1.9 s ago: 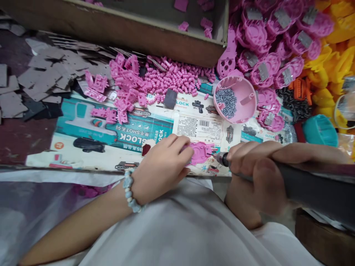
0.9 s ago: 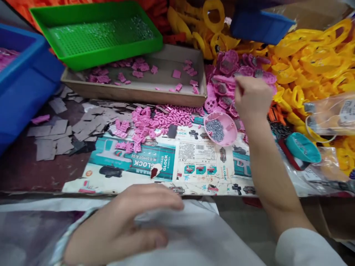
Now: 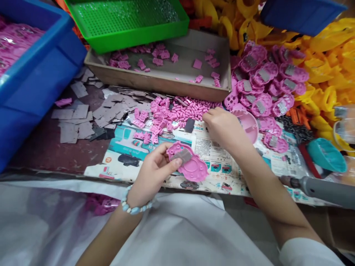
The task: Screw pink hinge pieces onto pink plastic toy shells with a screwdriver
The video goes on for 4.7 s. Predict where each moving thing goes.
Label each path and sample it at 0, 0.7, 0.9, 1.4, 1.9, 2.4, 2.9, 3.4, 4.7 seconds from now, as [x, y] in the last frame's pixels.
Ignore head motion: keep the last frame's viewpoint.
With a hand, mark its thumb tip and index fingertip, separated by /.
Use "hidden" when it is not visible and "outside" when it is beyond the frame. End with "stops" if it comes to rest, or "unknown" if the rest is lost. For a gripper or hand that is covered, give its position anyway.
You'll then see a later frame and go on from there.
pink plastic toy shell: [187, 162] [198, 175] [197, 173] [189, 176] [174, 173] [188, 169] [194, 169] [178, 174] [189, 169]
small pink hinge piece: hidden hidden hidden hidden [189, 133] [206, 153] [201, 156] hidden hidden
small pink hinge pin: hidden [208, 150] [201, 159] [189, 165] [173, 155] [184, 149] hidden hidden hidden
left hand: [184, 158]/[181, 151] [201, 162]/[203, 163] [204, 164]/[205, 167] [191, 166]/[189, 182] [175, 160]/[180, 165] [188, 152]/[195, 151] [192, 153]/[198, 152] [179, 158]/[175, 157] [189, 158]/[192, 159]
right hand: [211, 121]/[207, 126] [208, 152]/[208, 151] [202, 160]/[201, 159] [191, 152]/[189, 148] [187, 136]/[185, 136] [212, 154]/[208, 152] [211, 157]/[205, 156] [182, 140]/[180, 143] [213, 149]/[209, 144]

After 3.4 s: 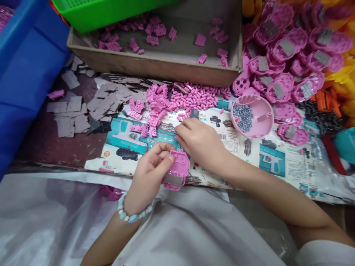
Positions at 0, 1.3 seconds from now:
pink plastic toy shell: [176, 170] [188, 165]
left hand: [177, 153]/[173, 151] [188, 153]/[192, 154]
right hand: [182, 133]/[179, 136] [217, 142]/[212, 137]

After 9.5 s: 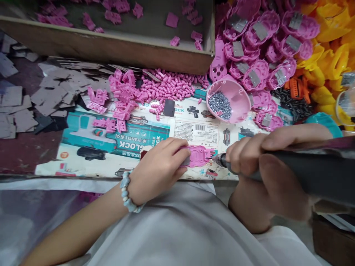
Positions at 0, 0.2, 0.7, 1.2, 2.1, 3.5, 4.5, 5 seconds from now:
grey electric screwdriver: [305, 174] [308, 181] [333, 194] outside stops
pink plastic toy shell: [197, 156] [197, 157] [188, 163] hidden hidden hidden hidden hidden
pink plastic toy shell: hidden hidden hidden hidden [140, 167] [131, 175] [161, 162] [167, 160]
small pink hinge pin: hidden hidden hidden hidden hidden hidden [191, 153] [190, 140]
left hand: [186, 163]/[189, 156] [187, 163]/[189, 158] [174, 172]/[173, 166] [143, 264]/[164, 234] [133, 152]/[144, 145] [135, 161]/[140, 162] [168, 142]/[166, 144] [167, 143]/[169, 142]
right hand: [256, 155]/[273, 148] [250, 163]/[271, 161] unknown

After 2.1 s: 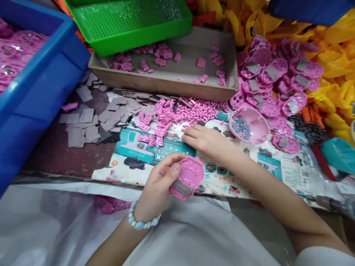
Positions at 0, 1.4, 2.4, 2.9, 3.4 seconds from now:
pink plastic toy shell: [187, 177] [177, 184] [198, 175] stops
small pink hinge pin: hidden hidden [217, 168] [218, 156] [200, 156]
left hand: [185, 165]/[186, 159] [180, 172]/[184, 174] [205, 158]/[199, 159] [201, 158]/[200, 157] [202, 159]/[204, 155]
right hand: [186, 140]/[186, 142] [167, 125]/[166, 130] [222, 169]/[216, 167] [221, 159]/[219, 159] [206, 161]/[200, 158]

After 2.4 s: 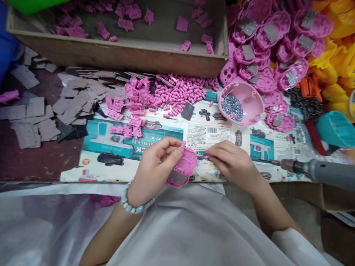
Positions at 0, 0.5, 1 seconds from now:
small pink hinge pin: [207, 156] [206, 143] [185, 145]
left hand: [189, 147]/[184, 149] [186, 147]/[186, 146] [187, 149]/[190, 144]
right hand: [211, 156]/[205, 155] [210, 146]/[207, 147] [192, 150]/[185, 147]

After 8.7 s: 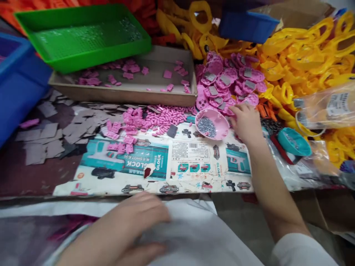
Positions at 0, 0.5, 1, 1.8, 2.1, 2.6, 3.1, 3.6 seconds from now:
pink plastic toy shell: hidden hidden [146, 187] [139, 171] [148, 175] [143, 175] [133, 180] [137, 178]
small pink hinge pin: hidden hidden hidden [137, 162] [142, 157] [144, 166] [134, 170] hidden
left hand: [170, 244]/[176, 231] [186, 189]/[190, 193] [137, 169]/[164, 156] [141, 166]/[149, 160] [145, 171]/[155, 166] [143, 169]/[152, 167] [136, 172]/[142, 170] [135, 172]/[143, 171]
right hand: [234, 115]/[230, 110] [230, 118]/[230, 112] [164, 161]/[149, 159] [139, 162]/[137, 164] [145, 158]/[143, 160] [147, 166]/[142, 168] [132, 167]/[133, 166] [136, 140]/[129, 140]

